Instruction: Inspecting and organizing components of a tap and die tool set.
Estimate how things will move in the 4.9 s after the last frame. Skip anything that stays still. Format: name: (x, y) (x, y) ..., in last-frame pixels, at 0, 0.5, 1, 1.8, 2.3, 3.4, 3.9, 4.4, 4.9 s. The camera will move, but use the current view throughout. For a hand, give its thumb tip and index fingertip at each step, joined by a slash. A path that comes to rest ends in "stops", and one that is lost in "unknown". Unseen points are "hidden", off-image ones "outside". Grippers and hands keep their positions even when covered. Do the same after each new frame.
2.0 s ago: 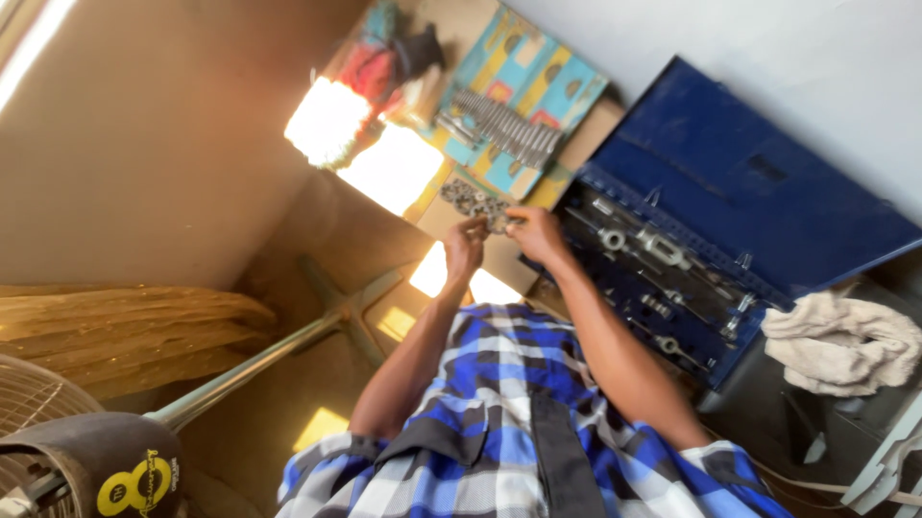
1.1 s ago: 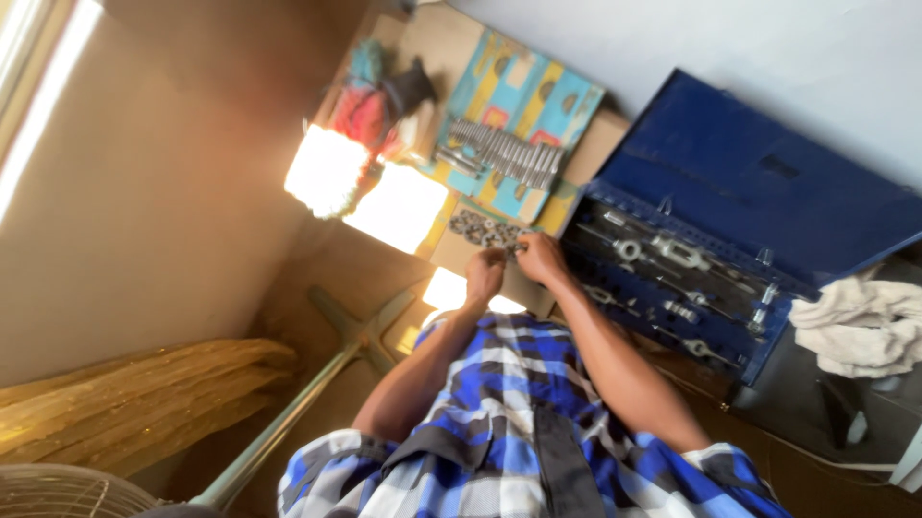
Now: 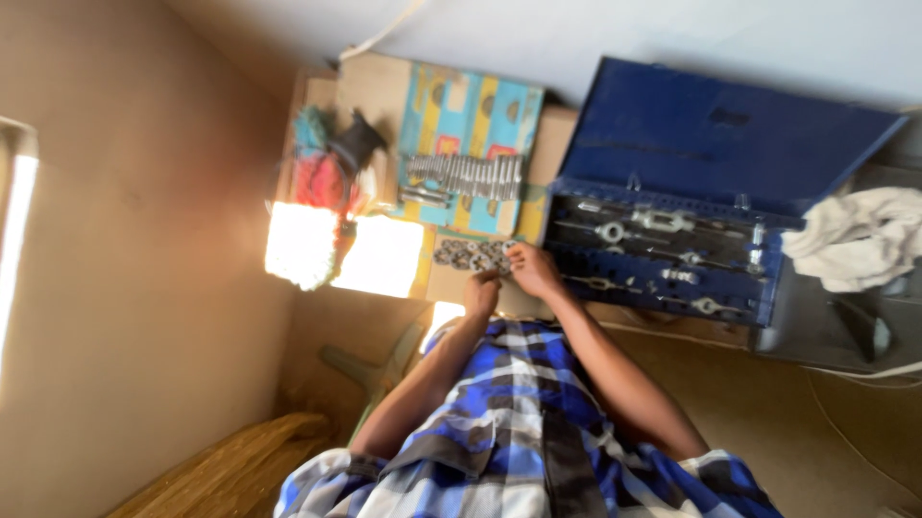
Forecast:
stack of small round threading dies: (680, 276) (680, 276) (680, 276) (680, 276) (680, 276) (680, 276) (671, 285) (659, 284) (660, 283)
left hand: (498, 285)/(499, 274) (504, 285)/(503, 274) (501, 274)/(497, 266) (491, 242)/(492, 226) (603, 265)/(602, 254) (706, 293)/(689, 284) (662, 298)/(656, 284) stops
right hand: (512, 267)/(505, 255) (513, 271)/(507, 255) (507, 270)/(502, 252) (550, 254)/(538, 224) (665, 274)/(653, 249) (764, 298)/(760, 283) (685, 300)/(689, 282) stops

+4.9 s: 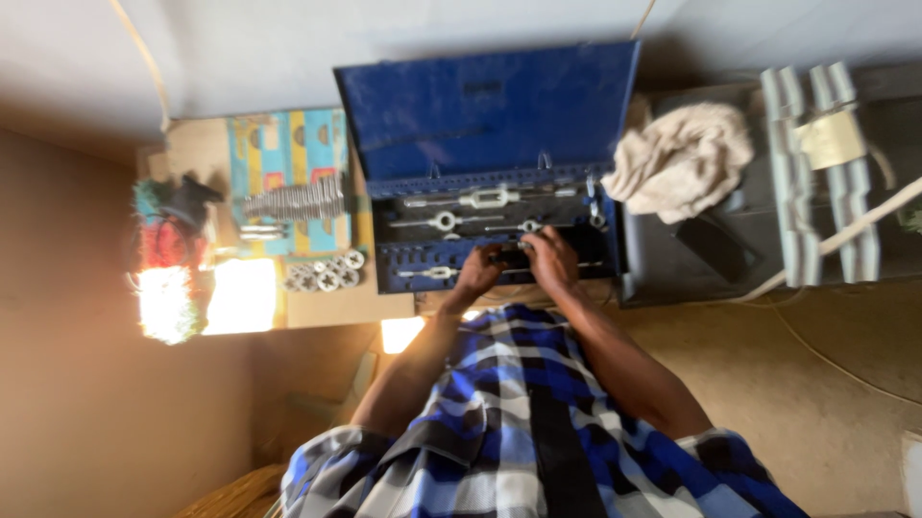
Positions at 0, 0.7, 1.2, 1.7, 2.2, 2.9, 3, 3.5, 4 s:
stack of small round threading dies: (510, 246) (511, 234) (501, 235) (494, 236) (492, 236) (437, 214) (431, 216) (396, 224) (322, 240)
left hand: (507, 265)/(504, 249) (498, 246)/(497, 235) (487, 235)/(485, 227) (474, 241)/(474, 234) (473, 242)/(473, 233) (417, 216)/(422, 210) (410, 218)/(415, 211) (381, 232)/(381, 223) (307, 245)/(313, 239)
right hand: (527, 251)/(524, 242) (525, 245)/(523, 232) (522, 234)/(517, 222) (512, 231)/(507, 220) (512, 230)/(507, 217) (470, 211)/(467, 200) (462, 213)/(459, 202) (423, 217)/(422, 205) (356, 233)/(351, 223)

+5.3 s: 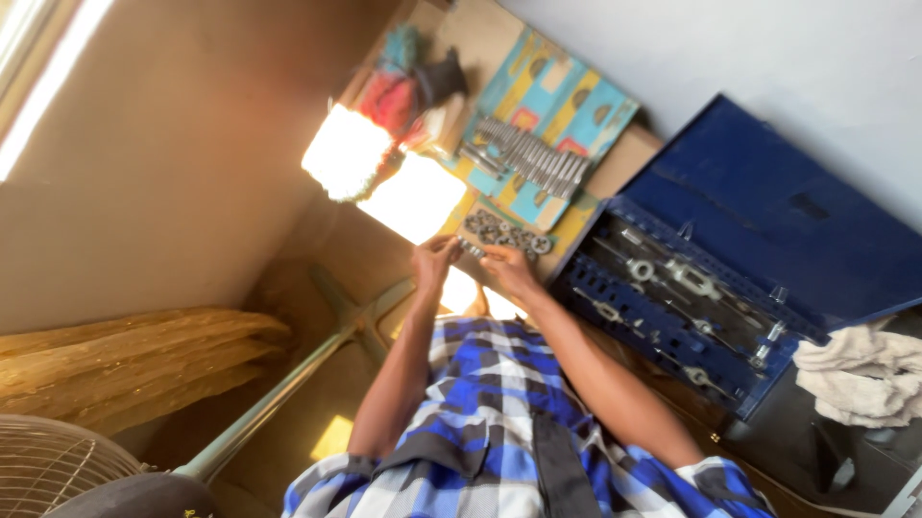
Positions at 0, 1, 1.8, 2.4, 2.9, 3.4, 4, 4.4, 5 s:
left hand: (460, 240)/(453, 237) (461, 248)/(459, 239) (470, 222)/(469, 226) (434, 427)/(449, 395) unknown
right hand: (481, 259)/(486, 246) (481, 265)/(489, 246) (502, 246)/(502, 225) (581, 241)/(572, 216) (617, 252)/(606, 227) (615, 257)/(605, 232) (647, 262)/(640, 234) (701, 298)/(695, 266) (796, 376)/(790, 344)

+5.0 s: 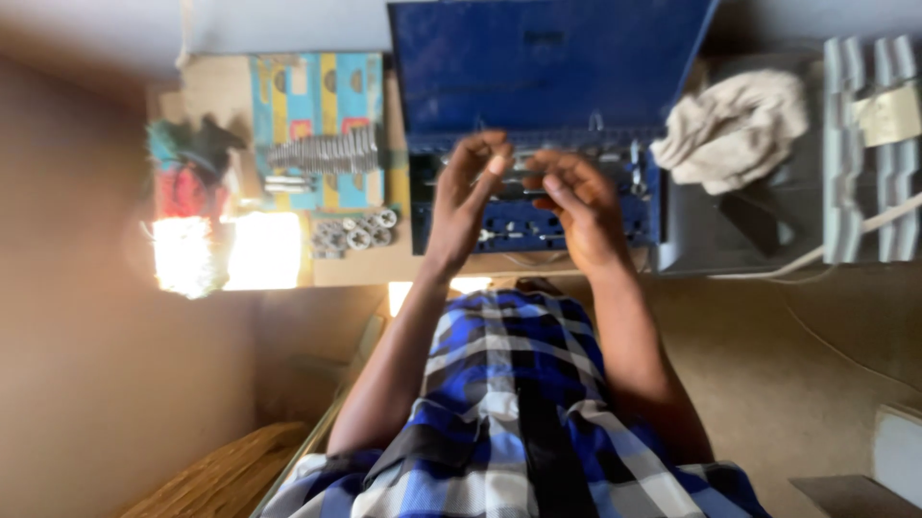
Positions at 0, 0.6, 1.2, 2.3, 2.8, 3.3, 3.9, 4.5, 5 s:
silver die stock with ring head and two handles: (596, 233) (596, 233) (596, 233) (589, 236) (589, 238) (588, 239) (599, 229) (645, 214) (677, 215)
left hand: (503, 159)/(503, 135) (588, 176)/(581, 161) (583, 192)/(575, 184) (537, 243)/(544, 233) (537, 238)/(542, 234) (530, 241)/(533, 236) (543, 237)/(541, 232) (576, 210)/(568, 208) (589, 211)/(577, 203)
right hand: (549, 177)/(542, 153) (650, 187)/(640, 167) (644, 202)/(640, 186) (618, 239)/(616, 233) (616, 243)/(615, 235) (620, 244)/(619, 238) (634, 235)/(636, 227) (683, 222)/(687, 210) (730, 221)/(732, 209)

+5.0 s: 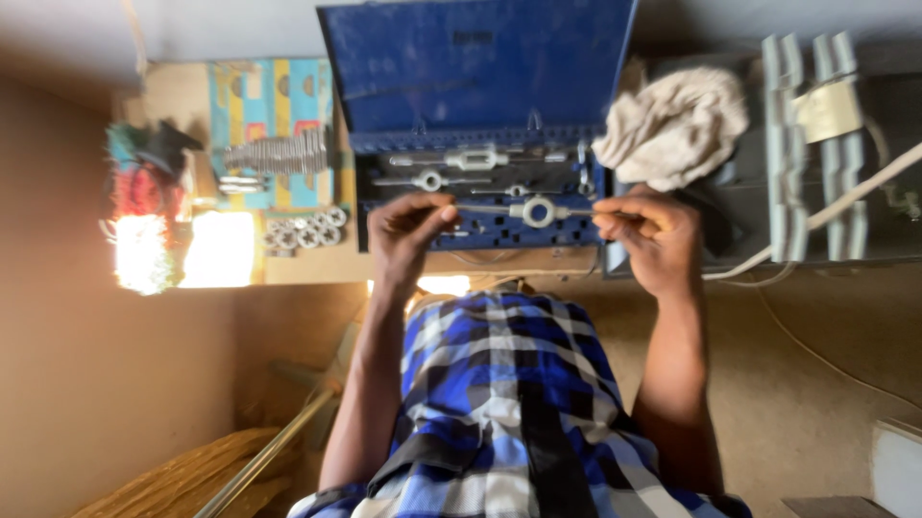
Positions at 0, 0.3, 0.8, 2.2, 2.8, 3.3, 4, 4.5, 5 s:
silver die stock with ring head and two handles: (537, 211) (543, 212) (556, 207) (490, 204) (496, 212) (527, 220) (551, 223) (545, 223) (553, 223)
left hand: (461, 209)/(452, 202) (458, 211)/(451, 202) (469, 209)/(479, 193) (445, 204)/(457, 195) (452, 211)/(464, 200) (487, 222)/(494, 204) (509, 240)/(504, 222) (503, 236)/(501, 217) (517, 242)/(512, 223)
right hand: (595, 217)/(598, 206) (609, 214)/(608, 206) (643, 198)/(635, 189) (569, 192)/(562, 193) (575, 206)/(572, 233) (555, 222)/(552, 196) (578, 231)/(574, 199) (581, 212)/(556, 195) (576, 197)/(566, 197)

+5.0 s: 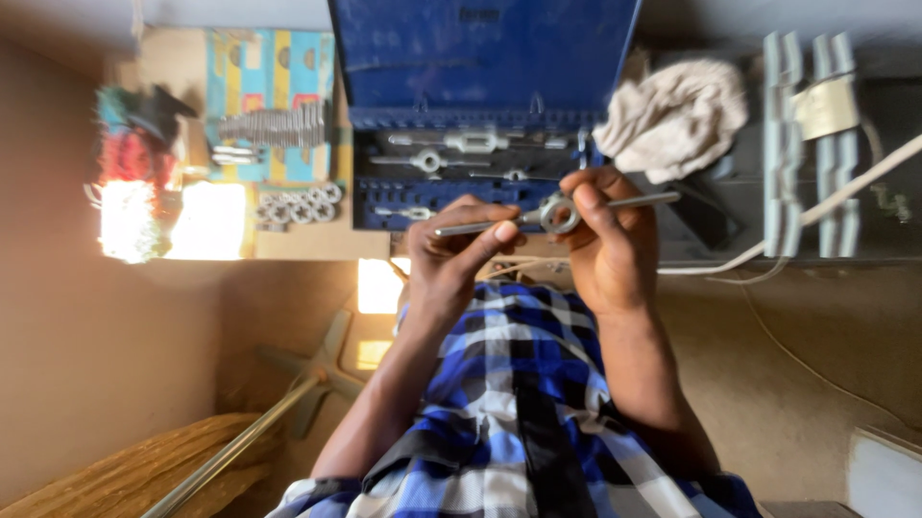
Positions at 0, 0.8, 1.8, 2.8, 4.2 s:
silver die stock with ring head and two handles: (559, 214) (552, 213) (557, 213) (503, 190) (265, 177)
left hand: (521, 231)/(517, 212) (512, 228)/(510, 209) (518, 229)/(516, 212) (459, 209)/(457, 194) (215, 189)/(220, 182)
right hand: (584, 190)/(574, 189) (579, 188)/(566, 189) (579, 186)/(575, 194) (529, 201)/(524, 170) (325, 151)/(330, 145)

